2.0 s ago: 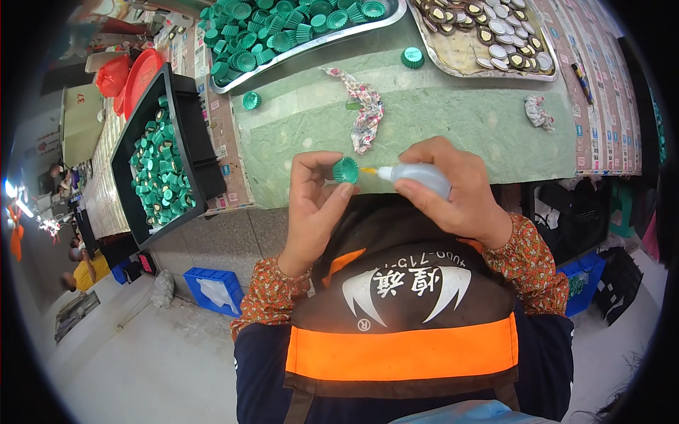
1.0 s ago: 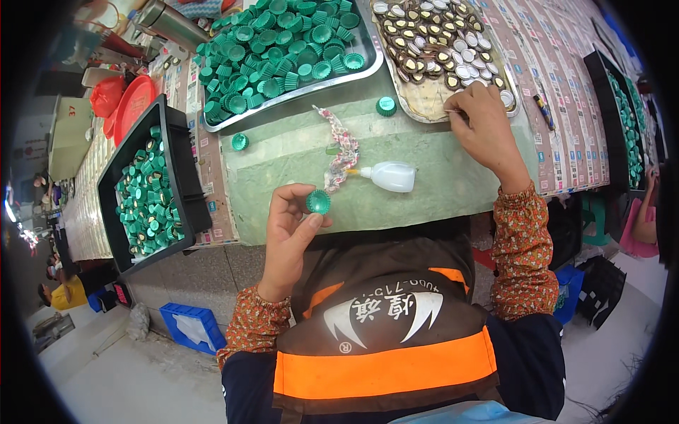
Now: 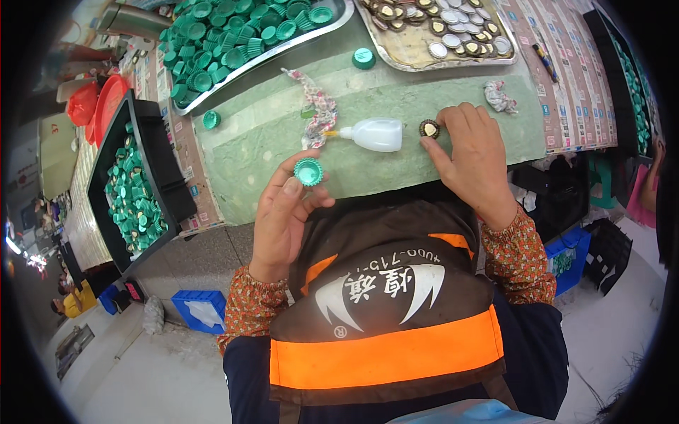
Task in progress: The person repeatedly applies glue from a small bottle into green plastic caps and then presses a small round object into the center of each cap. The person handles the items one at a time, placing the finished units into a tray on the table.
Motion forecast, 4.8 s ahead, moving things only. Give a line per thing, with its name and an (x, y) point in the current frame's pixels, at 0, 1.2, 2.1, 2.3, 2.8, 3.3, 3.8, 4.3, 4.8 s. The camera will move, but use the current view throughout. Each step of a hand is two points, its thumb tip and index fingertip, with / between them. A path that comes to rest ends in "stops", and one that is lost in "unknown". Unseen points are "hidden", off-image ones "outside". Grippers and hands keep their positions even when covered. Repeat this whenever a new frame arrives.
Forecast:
small glue bottle with yellow nozzle: (376, 135) (376, 135) (376, 135) (376, 135) (376, 135) (376, 135) (374, 137) (393, 131) (378, 129)
green fluted plastic cap: (308, 172) (327, 182) (341, 173) (344, 170) (339, 183) (114, 208) hidden hidden hidden
green fluted plastic cap: hidden hidden hidden hidden hidden hidden hidden (221, 66) (279, 102)
round brown and gold insert: (430, 129) (330, 184) (343, 173) (345, 172) (340, 185) hidden hidden hidden hidden
left hand: (293, 180)/(310, 153) (313, 186)/(329, 158) (350, 171)/(344, 155) (349, 179)/(337, 158) (346, 187)/(329, 166) (120, 210)/(114, 205) (187, 121)/(188, 110) (227, 62)/(216, 57) (349, 153)/(339, 136)
right hand: (433, 141)/(444, 123) (348, 195)/(343, 174) (359, 181)/(349, 165) (360, 177)/(358, 161) (353, 179)/(357, 171) (406, 133)/(399, 130) (388, 153)/(367, 109) (396, 142)/(385, 111) (354, 147)/(359, 126)

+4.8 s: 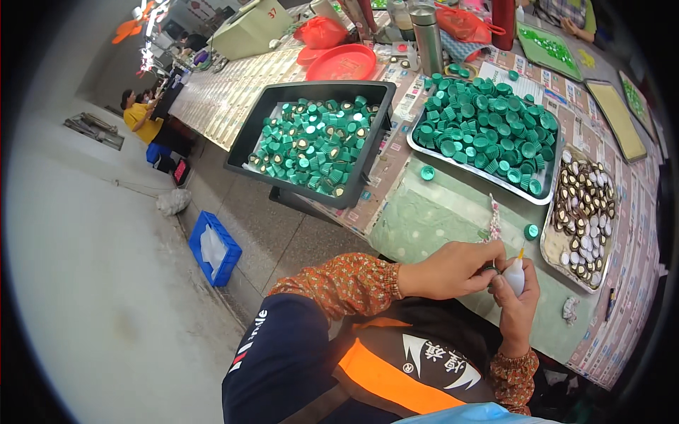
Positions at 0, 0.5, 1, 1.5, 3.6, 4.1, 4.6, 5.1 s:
small glue bottle with yellow nozzle: (513, 278) (511, 281) (521, 281) (496, 314) (495, 305) (508, 274) stops
green fluted plastic cap: (481, 213) (489, 283) (479, 267) (461, 268) (451, 272) (451, 255) (452, 257) (456, 263)
left hand: (493, 278)/(495, 264) (483, 298)/(495, 275) (474, 270)/(485, 258) (454, 270)/(469, 254) (446, 286)/(454, 259) (446, 269)/(453, 242) (447, 268)/(455, 244) (450, 274)/(458, 250)
right hand: (497, 277)/(506, 268) (495, 281)/(504, 274) (509, 288)/(522, 263) (478, 317)/(495, 299) (479, 305)/(489, 296) (503, 271)/(510, 266) (569, 259)/(573, 257) (564, 256)/(569, 254)

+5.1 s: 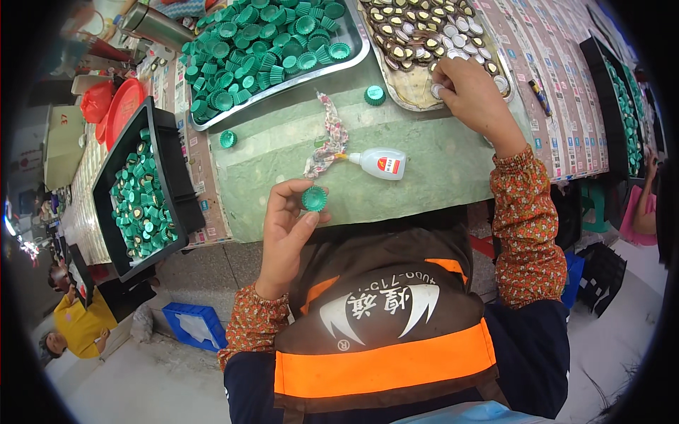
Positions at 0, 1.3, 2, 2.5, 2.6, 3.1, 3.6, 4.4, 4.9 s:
green fluted plastic cap: (314, 198) (321, 198) (321, 197) (330, 199) (333, 200) (335, 208) (340, 207) (333, 200) (317, 209)
round brown and gold insert: (437, 91) (424, 149) (427, 168) (407, 178) (381, 193) (339, 211) (343, 209) (321, 218) (301, 229)
left hand: (316, 214)/(306, 183) (307, 207)/(320, 180) (308, 206)/(322, 178) (316, 209)/(331, 181) (319, 210)/(334, 182) (325, 215)/(338, 187) (329, 215)/(340, 185) (337, 207)/(330, 190) (322, 213)/(307, 198)
right hand: (442, 88)/(446, 82) (433, 158)/(431, 139) (440, 180)/(436, 159) (419, 191)/(416, 166) (397, 204)/(389, 180) (353, 226)/(342, 201) (361, 225)/(343, 195) (348, 210)/(342, 191) (324, 212)/(330, 199)

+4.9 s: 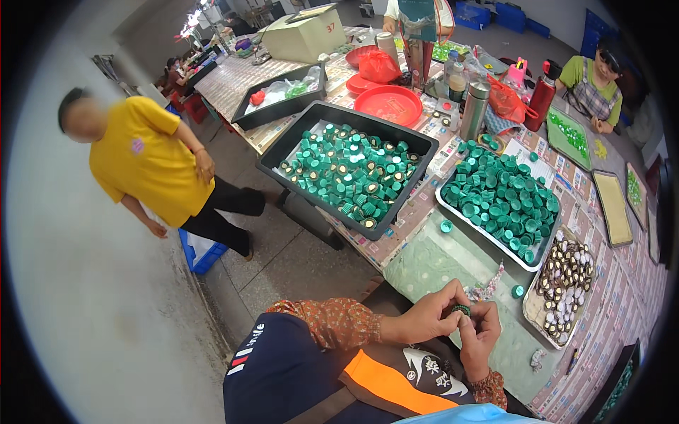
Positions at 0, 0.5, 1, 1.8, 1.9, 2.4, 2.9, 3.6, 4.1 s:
green fluted plastic cap: (460, 313) (463, 310) (461, 306) (449, 295) (444, 281) hidden hidden hidden hidden
green fluted plastic cap: (446, 226) (446, 226) (446, 226) (446, 226) (446, 226) (446, 226) (444, 229) (471, 313) (470, 320)
round brown and gold insert: (459, 314) (462, 311) (457, 305) (449, 296) (445, 281) hidden hidden hidden hidden
left hand: (460, 316)/(464, 303) (462, 315)/(466, 303) (460, 310)/(463, 300) (448, 298)/(455, 286) (443, 282)/(449, 272) (366, 173)/(366, 158) (442, 234)/(441, 224) (465, 321)/(474, 308) (467, 317)/(475, 313)
right hand: (462, 317)/(471, 315) (465, 315)/(472, 313) (462, 311)/(466, 311) (494, 324)/(492, 320) (497, 327)/(496, 322) (496, 327)/(503, 315) (481, 335)/(494, 313) (476, 314)/(487, 305) (475, 316)/(485, 308)

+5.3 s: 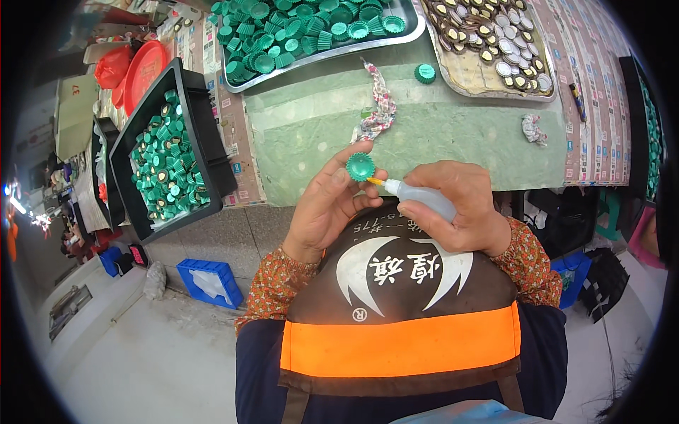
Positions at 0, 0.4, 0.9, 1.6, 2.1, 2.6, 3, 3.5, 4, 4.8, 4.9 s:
small glue bottle with yellow nozzle: (424, 200) (424, 201) (424, 200) (421, 193) (424, 185) (429, 167) (430, 138) stops
green fluted plastic cap: (360, 166) (364, 171) (365, 174) (360, 176) (351, 174) (343, 171) (337, 160) (344, 157) (352, 157) (369, 153) (370, 153)
left hand: (341, 169)/(366, 144) (346, 172)/(368, 148) (345, 174)/(370, 155) (340, 175)/(360, 170) (350, 183)/(343, 161) (352, 185)/(330, 165) (346, 175)/(320, 155) (346, 170)/(342, 135) (352, 170)/(352, 136) (354, 159)/(368, 133) (354, 160)/(370, 135)
right hand: (405, 209)/(412, 184) (407, 205)/(412, 190) (409, 203)/(412, 189) (407, 196)/(409, 180) (409, 187)/(414, 170) (423, 159)/(422, 149) (427, 131)/(428, 123) (472, 73)/(472, 63) (468, 52)/(468, 41) (470, 139)/(470, 119) (470, 138)/(472, 118)

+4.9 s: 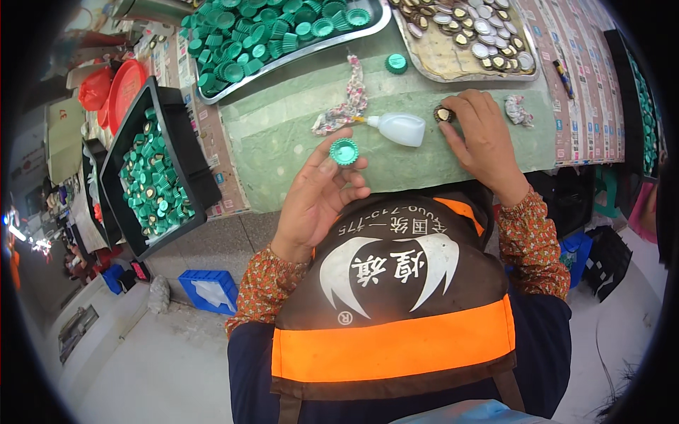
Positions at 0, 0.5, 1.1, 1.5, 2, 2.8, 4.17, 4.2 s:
small glue bottle with yellow nozzle: (400, 128) (400, 128) (400, 128) (400, 128) (400, 128) (400, 128) (383, 130) (385, 130)
green fluted plastic cap: (344, 152) (351, 162) (351, 170) (355, 172) (358, 172) (359, 181) hidden hidden
round brown and gold insert: (443, 114) (360, 169) (356, 170) (358, 174) (361, 173) (358, 183) hidden hidden
left hand: (328, 160)/(345, 133) (346, 175)/(349, 140) (342, 176)/(354, 151) (347, 179)/(358, 151) (349, 179)/(358, 150) (355, 183)/(355, 161) (354, 100)/(357, 85) (371, 92)/(373, 75)
right hand: (450, 126)/(449, 105) (376, 184)/(363, 154) (372, 184)/(359, 155) (373, 189)/(362, 161) (376, 190)/(367, 158) (370, 195)/(369, 172) (404, 144)/(389, 112) (404, 142)/(388, 110)

